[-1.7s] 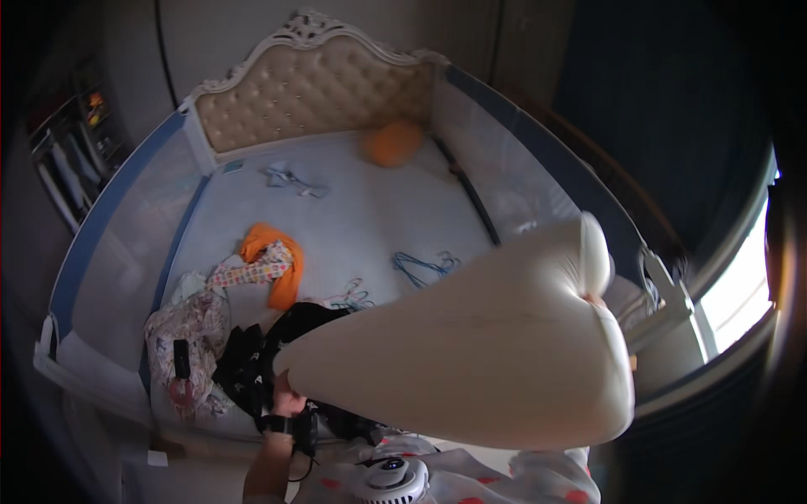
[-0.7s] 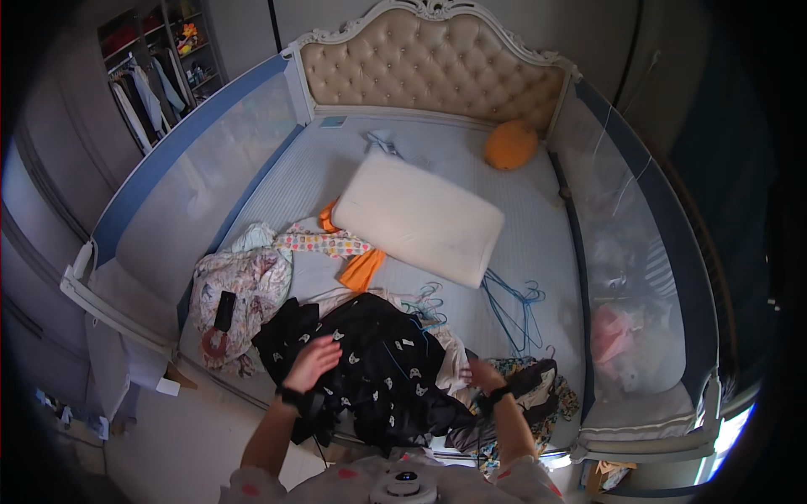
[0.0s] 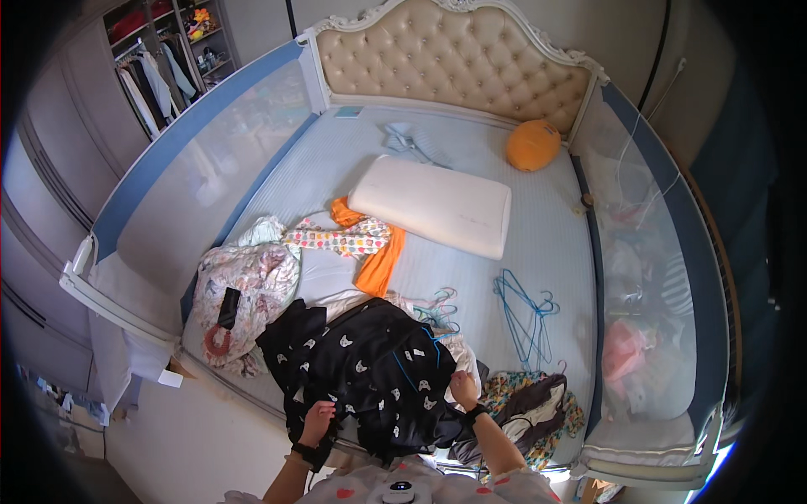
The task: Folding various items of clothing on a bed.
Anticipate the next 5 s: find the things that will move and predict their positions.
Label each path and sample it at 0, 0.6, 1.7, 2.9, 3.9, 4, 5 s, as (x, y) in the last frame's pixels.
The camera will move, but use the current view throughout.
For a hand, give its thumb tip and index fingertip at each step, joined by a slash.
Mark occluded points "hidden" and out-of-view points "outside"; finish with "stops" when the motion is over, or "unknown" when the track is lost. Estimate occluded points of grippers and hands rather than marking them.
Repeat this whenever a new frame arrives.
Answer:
black patterned pajama shirt: (382, 374) (367, 362) (396, 435) (376, 496) hidden hidden (384, 444)
blue plastic hanger: (420, 353) (420, 352) (592, 391) (524, 360) stops
left hand: (331, 406)/(334, 400) (383, 404)/(388, 388) (341, 428)/(334, 422) (305, 408)/(305, 394) (144, 403)/(129, 370) (154, 378)/(141, 348) (253, 358)/(246, 354)
right hand: (456, 373)/(459, 369) (434, 373)/(441, 362) (582, 421)/(573, 424) (500, 397)/(495, 383) (612, 440)/(619, 423) (611, 427)/(618, 412) (528, 402)/(539, 397)

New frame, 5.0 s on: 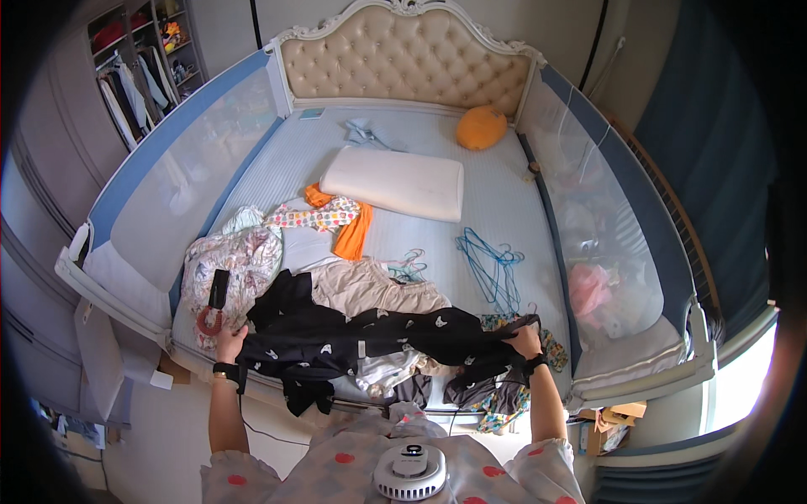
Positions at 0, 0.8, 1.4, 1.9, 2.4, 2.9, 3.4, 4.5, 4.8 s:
left hand: (245, 326)/(237, 326) (319, 339)/(320, 324) (347, 345)/(348, 338) (386, 361)/(382, 348) (387, 369)/(382, 367) (385, 374)/(380, 370) (392, 375)/(382, 372) (393, 371)/(391, 366) (391, 366)/(391, 358)
right hand: (504, 334)/(513, 328) (471, 334)/(470, 332) (406, 341)/(404, 341) (401, 347)/(404, 343) (395, 359)/(397, 353) (393, 367)/(393, 359) (395, 371)/(394, 364) (400, 366)/(399, 361) (404, 369)/(402, 362)

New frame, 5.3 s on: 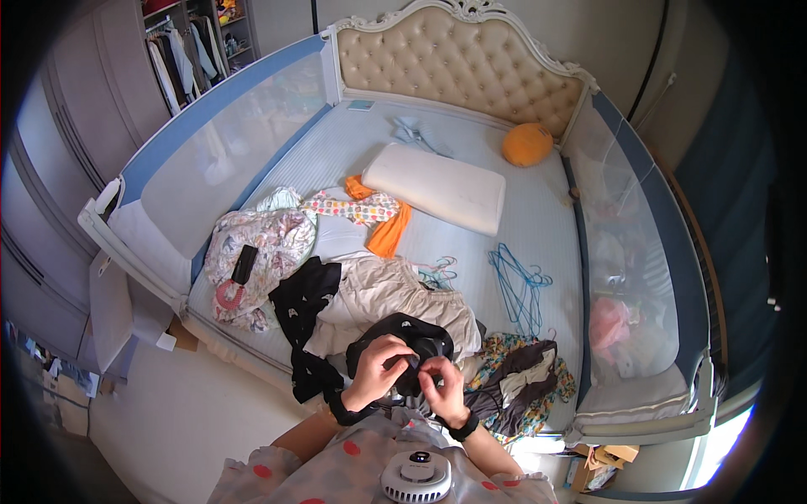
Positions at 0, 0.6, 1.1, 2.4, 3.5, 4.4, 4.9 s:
black patterned pajama shirt: (406, 346) (411, 349) (301, 362) (322, 364) (251, 390) (206, 408) (335, 323)
black patterned pajama pants: (304, 311) (304, 311) (304, 311) (304, 311) (233, 375) (185, 388) (328, 285)
bundle of clothes with beige shorts: (393, 295) (393, 295) (393, 295) (398, 307) (410, 266) (250, 280) (250, 280)
left hand: (407, 357)/(410, 351) (406, 371)/(416, 364) (205, 321)/(209, 318) (326, 348)/(323, 347) (210, 379)/(217, 372) (175, 384)/(183, 384) (314, 314)/(323, 313)
right hand: (419, 371)/(420, 368) (426, 368)/(420, 377) (443, 365)/(446, 369) (442, 348)/(442, 358) (470, 328)/(465, 305) (347, 304)/(353, 289) (416, 389)/(419, 360)

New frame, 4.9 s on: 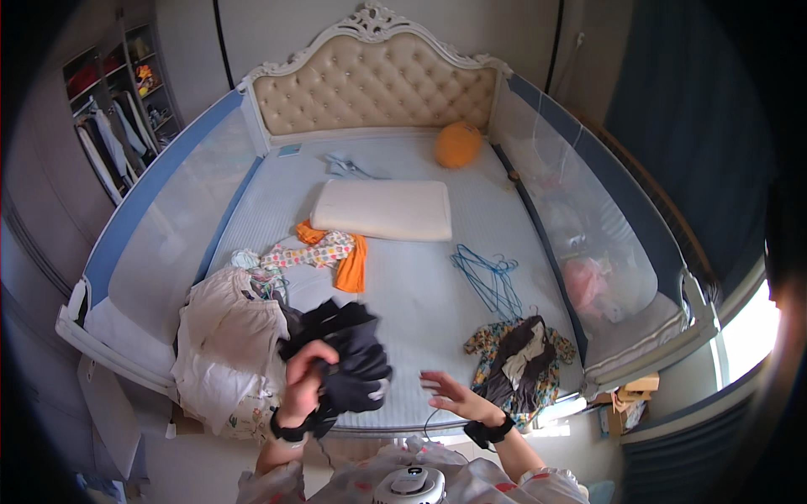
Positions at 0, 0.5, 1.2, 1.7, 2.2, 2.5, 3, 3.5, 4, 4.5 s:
black patterned pajama shirt: (343, 365) (413, 353) (403, 374) (402, 386) (419, 387) (422, 385) (421, 385) (407, 389) (411, 388) (407, 383)
black patterned pajama pants: (334, 334) (441, 340) stops
left hand: (321, 364)/(329, 360) (377, 315)/(381, 311) (403, 329)/(399, 331) (392, 338)/(385, 337) (407, 382)/(403, 376) (406, 387)/(402, 383) (384, 387)/(378, 390) (393, 385)/(391, 388) (394, 387)/(395, 382) (402, 385)/(399, 378)
right hand: (431, 401)/(424, 374) (430, 333)/(431, 336) (418, 354)/(415, 351) (425, 353)/(422, 354) (423, 352)/(415, 361) (433, 345)/(427, 356) (461, 334)/(462, 337) (421, 368)/(422, 373) (424, 364)/(428, 360) (409, 385)/(412, 377)

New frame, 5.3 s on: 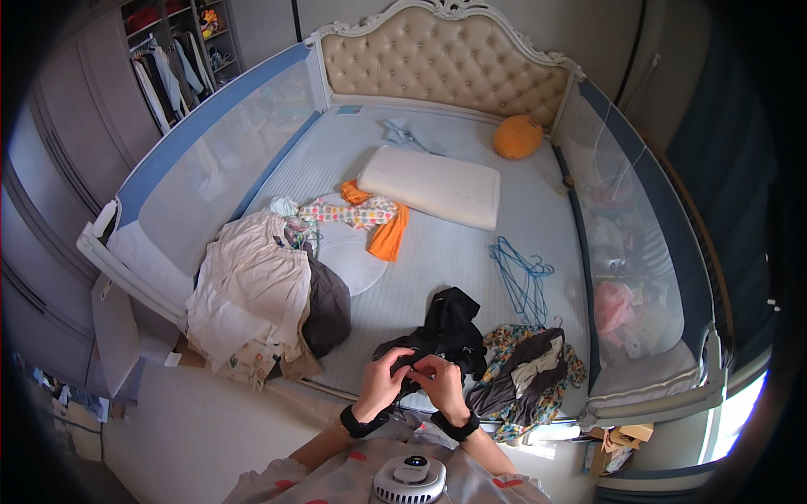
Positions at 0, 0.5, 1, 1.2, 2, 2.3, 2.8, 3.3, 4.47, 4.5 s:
black patterned pajama shirt: (412, 364) (413, 365) (412, 365) (411, 367) (410, 363) (409, 365) (416, 368) (413, 370) (440, 361) (443, 360)
left hand: (409, 363)/(409, 352) (411, 371)/(413, 365) (406, 371)/(411, 364) (412, 374)/(415, 368) (413, 366)/(412, 358) (415, 368)/(413, 361) (405, 368)/(409, 363) (415, 413)/(422, 406) (408, 341)/(413, 336) (407, 337)/(411, 332)
right hand: (413, 372)/(417, 363) (418, 375)/(420, 369) (418, 376)/(416, 367) (423, 375)/(418, 366) (420, 363)/(422, 358) (421, 366)/(426, 367) (426, 382)/(421, 376) (431, 328)/(419, 328) (509, 299)/(494, 294) (512, 298)/(499, 294)

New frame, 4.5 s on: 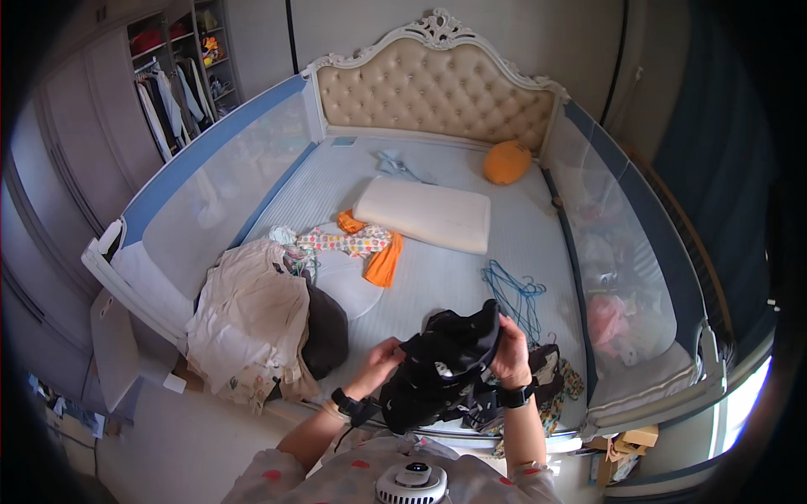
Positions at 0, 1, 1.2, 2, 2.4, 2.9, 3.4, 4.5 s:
black patterned pajama shirt: (438, 373) (434, 373) (429, 376) (405, 376) (406, 365) (413, 345) (436, 362) (410, 399)
left hand: (403, 354)/(407, 349) (413, 378)/(415, 357) (377, 354)/(378, 346) (390, 340)/(398, 324) (342, 314)/(347, 305) (351, 270)/(350, 261) (409, 347)/(416, 330) (419, 397)/(423, 388)
right hand: (500, 311)/(488, 308) (462, 342)/(449, 326) (489, 336)/(470, 327) (457, 340)/(456, 321) (490, 312)/(490, 306) (486, 291)/(489, 285) (459, 292)/(452, 279) (423, 401)/(418, 393)

